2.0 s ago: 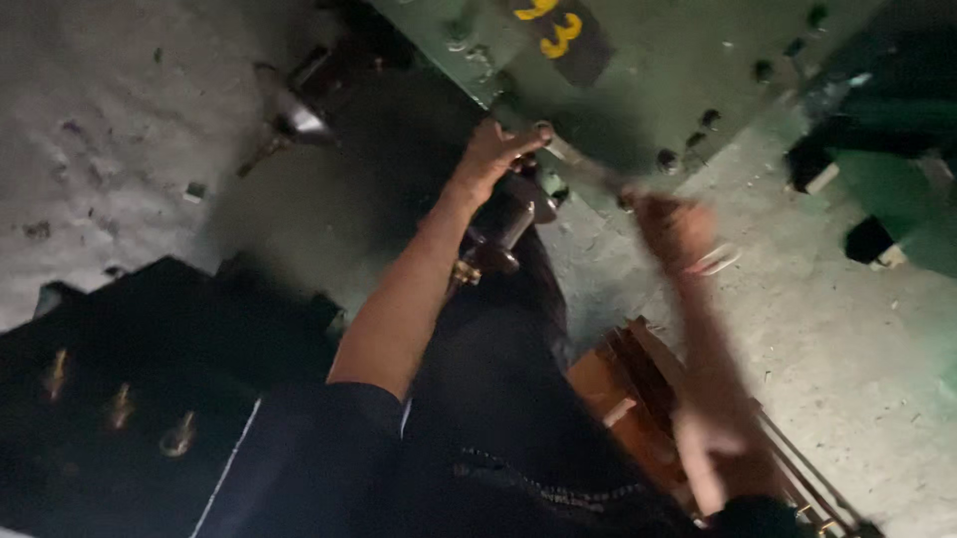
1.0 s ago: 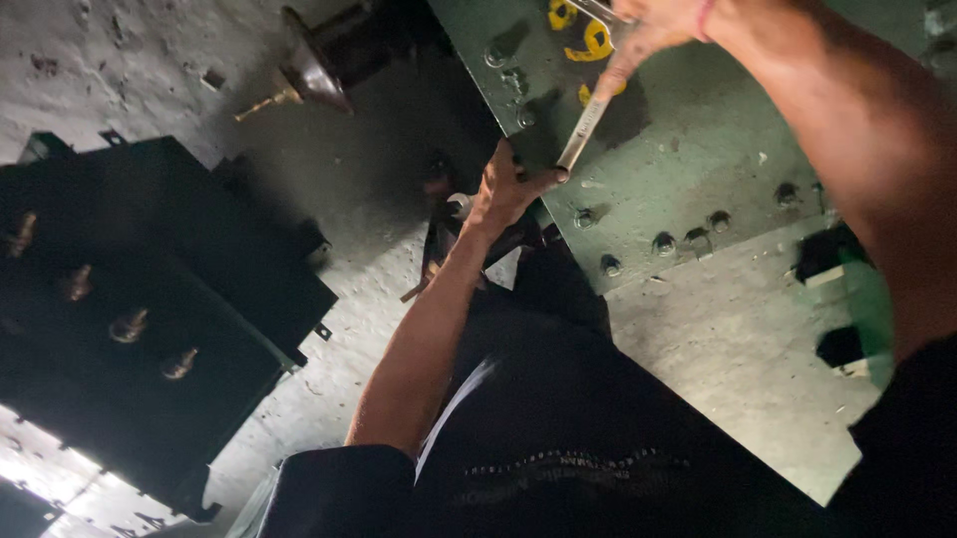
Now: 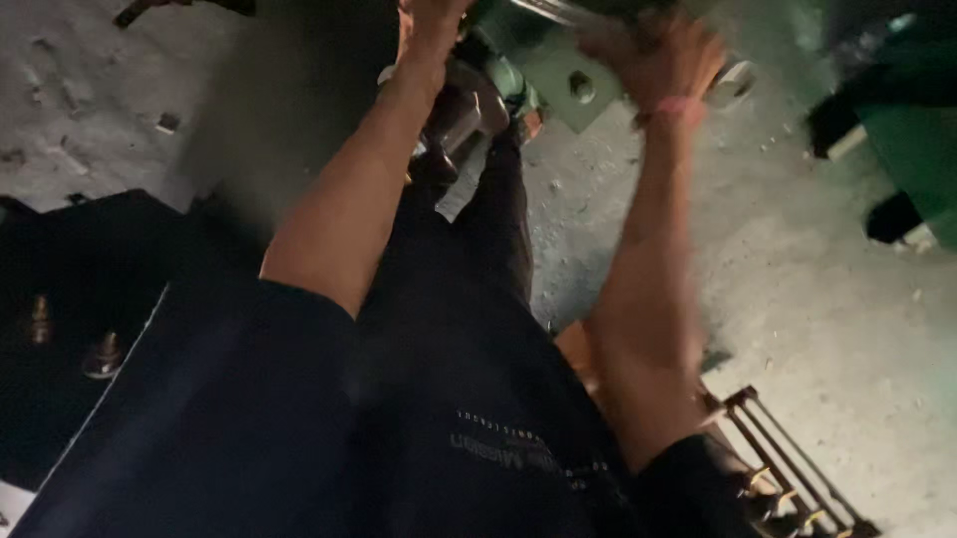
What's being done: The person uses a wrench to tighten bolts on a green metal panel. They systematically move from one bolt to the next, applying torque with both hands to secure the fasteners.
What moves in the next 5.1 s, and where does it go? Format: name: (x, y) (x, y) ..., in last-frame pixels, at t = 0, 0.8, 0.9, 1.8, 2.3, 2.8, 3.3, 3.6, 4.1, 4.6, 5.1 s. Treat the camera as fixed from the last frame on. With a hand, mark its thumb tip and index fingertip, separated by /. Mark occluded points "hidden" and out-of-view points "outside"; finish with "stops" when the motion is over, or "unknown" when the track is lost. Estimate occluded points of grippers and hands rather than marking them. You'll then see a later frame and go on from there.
long steel ring wrench: (613, 33) outside outside outside outside outside outside outside (575, 199) outside outside
small open-ended wrench: (416, 67) (430, 62) (429, 64) (425, 67) (417, 67) (409, 68) (424, 62) (409, 52) (482, 66) (471, 67) (472, 66)
hex bolt: outside outside outside (481, 2) outside outside outside outside stops
right hand: (601, 44)/(665, 28) outside outside outside unknown

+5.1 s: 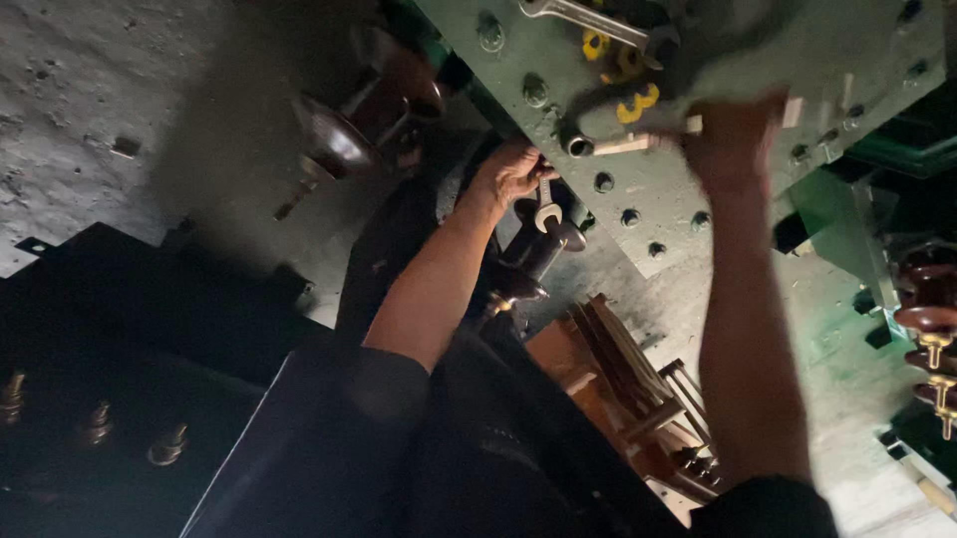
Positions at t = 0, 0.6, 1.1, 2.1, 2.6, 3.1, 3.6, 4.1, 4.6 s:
long steel ring wrench: (703, 126) (658, 258) (605, 271) (713, 157) (645, 44) (629, 214) (648, 19) (670, 4) (663, 161)
small open-ended wrench: (543, 185) (516, 170) (503, 159) (499, 173) (506, 174) (513, 183) (515, 180) (504, 181) (500, 184)
hex bolt with washer: (577, 146) (570, 138) (570, 138) (570, 138) (572, 138) (562, 137) (570, 137) (555, 127) (567, 142)
left hand: (559, 134)/(550, 145) (524, 161)/(530, 162) (536, 137)/(538, 127) (567, 172)/(560, 122) (582, 145)/(536, 108) (567, 141)/(553, 132) (582, 142)/(566, 138) (573, 132)/(538, 113) (537, 131)/(524, 113)
right hand: (651, 137)/(685, 127) (673, 242)/(647, 279) (612, 261)/(596, 296) (658, 155)/(707, 180) (622, 105)/(675, 52) (628, 187)/(641, 201) (640, 76)/(688, 4) (663, 60)/(727, 2) (657, 161)/(692, 167)

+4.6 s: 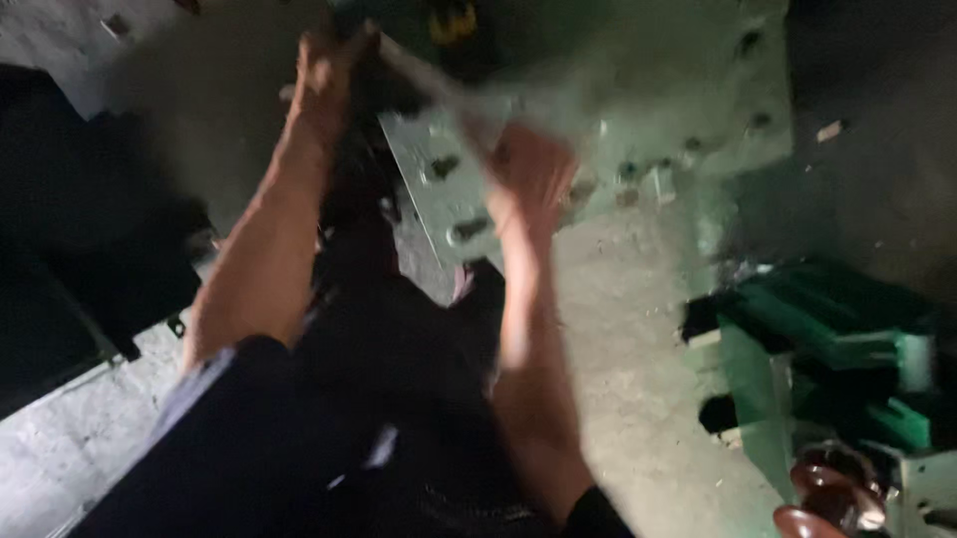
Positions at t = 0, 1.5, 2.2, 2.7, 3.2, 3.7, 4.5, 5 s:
long steel ring wrench: (478, 114) hidden (527, 86) (437, 340) (362, 297) (460, 61) (481, 143) (440, 120)
small open-ended wrench: (317, 82) hidden (337, 88) (316, 60) (322, 58) (291, 28) (289, 29) (279, 23)
hex bolt: outside outside outside outside outside outside (379, 19) outside
left hand: (370, 38)/(372, 25) (367, 39)/(361, 16) (381, 83)/(390, 79) (352, 18)/(367, 5) (355, 16)/(372, 10) outside/(366, 20) outside/(354, 15) outside/(344, 18)

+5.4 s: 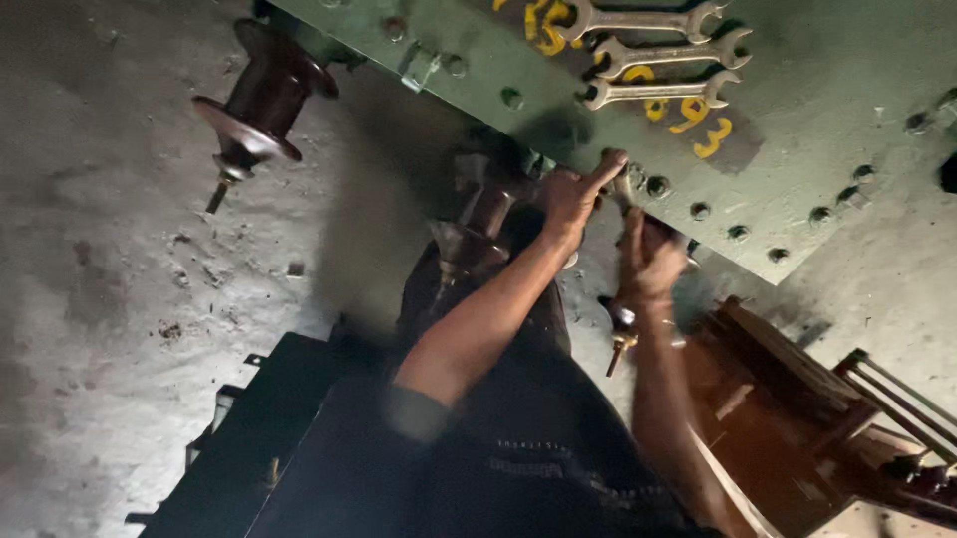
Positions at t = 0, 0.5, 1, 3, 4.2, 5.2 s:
long steel ring wrench: (640, 247) (632, 247) (751, 138) (748, 152) (694, 139) (724, 163)
small open-ended wrench: (577, 229) hidden hidden (557, 217) (529, 199) (544, 223)
left hand: (621, 162)/(605, 176) (623, 157)/(608, 150) (614, 162)/(583, 182) (606, 161)/(582, 183) (563, 142)/(549, 130) (545, 157)/(542, 140)
right hand: (618, 219)/(625, 225) (639, 210)/(640, 229) (651, 168)/(704, 170) (712, 181)/(766, 165) (673, 166)/(722, 146) (700, 167)/(731, 161)

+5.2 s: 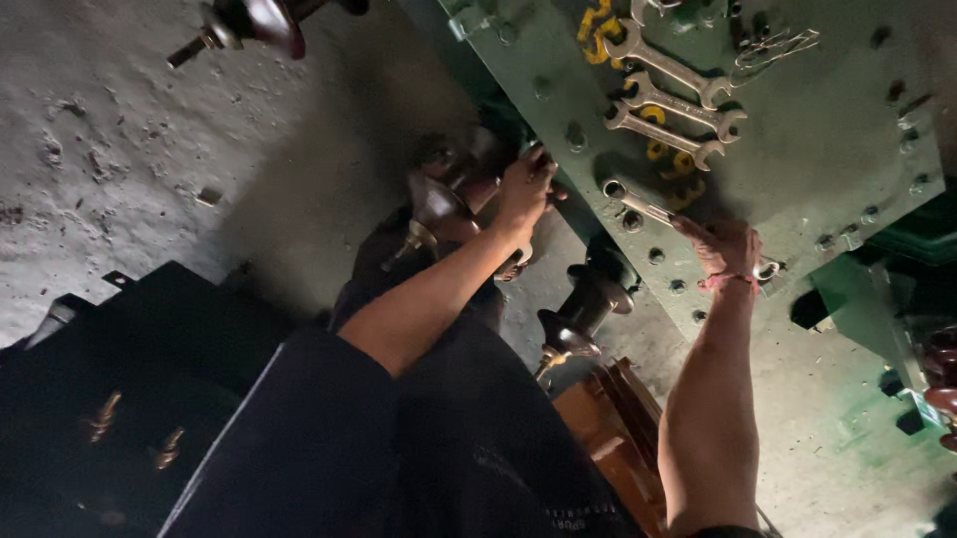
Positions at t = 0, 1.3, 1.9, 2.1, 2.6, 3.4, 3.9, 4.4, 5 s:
long steel ring wrench: (691, 229) (671, 185) (662, 141) (666, 115) (677, 167) (619, 225) (574, 241) (596, 238) (683, 146)
small open-ended wrench: (528, 227) (541, 211) (541, 210) (537, 206) (543, 207) (543, 210) (543, 209) stops
hex bolt: (612, 188) (584, 145) (567, 144) (567, 144) (567, 144) (570, 148) (558, 150) stops
left hand: (552, 166)/(552, 150) (588, 144)/(570, 133) (556, 138)/(550, 154) (552, 139)/(546, 143) (539, 122)/(552, 139) (582, 143)/(561, 138) (576, 144)/(556, 134) (574, 128)/(553, 120) (569, 144)/(546, 135)
right hand: (673, 224)/(695, 229) (654, 176)/(670, 186) (630, 140)/(660, 159) (640, 118)/(669, 134) (665, 161)/(686, 182) (598, 269)/(618, 220) (607, 247)/(633, 252) (597, 201)/(613, 227) (634, 159)/(679, 164)

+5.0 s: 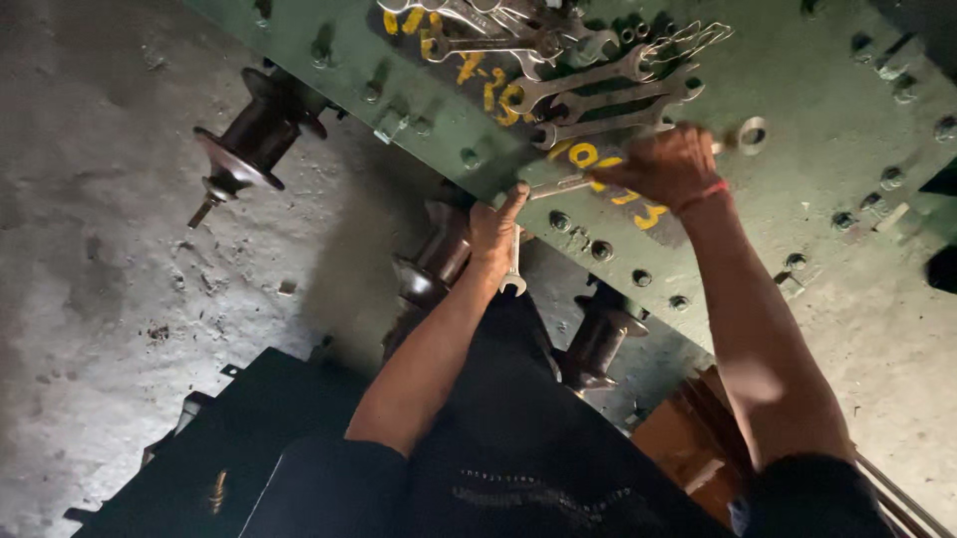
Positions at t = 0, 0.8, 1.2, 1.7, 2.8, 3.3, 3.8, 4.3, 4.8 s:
long steel ring wrench: (636, 164) (652, 205) (632, 270) (662, 130) hidden (649, 246) (652, 245) (631, 253) (609, 189)
small open-ended wrench: (514, 250) (517, 239) (522, 247) (512, 258) (508, 219) (459, 275) (418, 208) (434, 193) (422, 209)
hex bolt: (520, 193) (522, 145) (528, 179) (543, 192) hidden (524, 193) (535, 197) (502, 163) (509, 176)
left hand: (521, 193)/(510, 185) (516, 172)/(510, 157) (523, 183)/(525, 179) (533, 190)/(526, 182) (506, 160)/(496, 160) (474, 239)/(476, 222) (449, 181)/(458, 166) (474, 179)/(479, 183) (482, 173)/(475, 160)
right hand: (587, 191)/(640, 182) (641, 215)/(665, 211) (644, 289)/(668, 298) (693, 107)/(729, 80) (646, 218)/(692, 233) (657, 247)/(690, 278) (647, 239)/(670, 266) (612, 226)/(632, 264) (565, 176)/(603, 198)

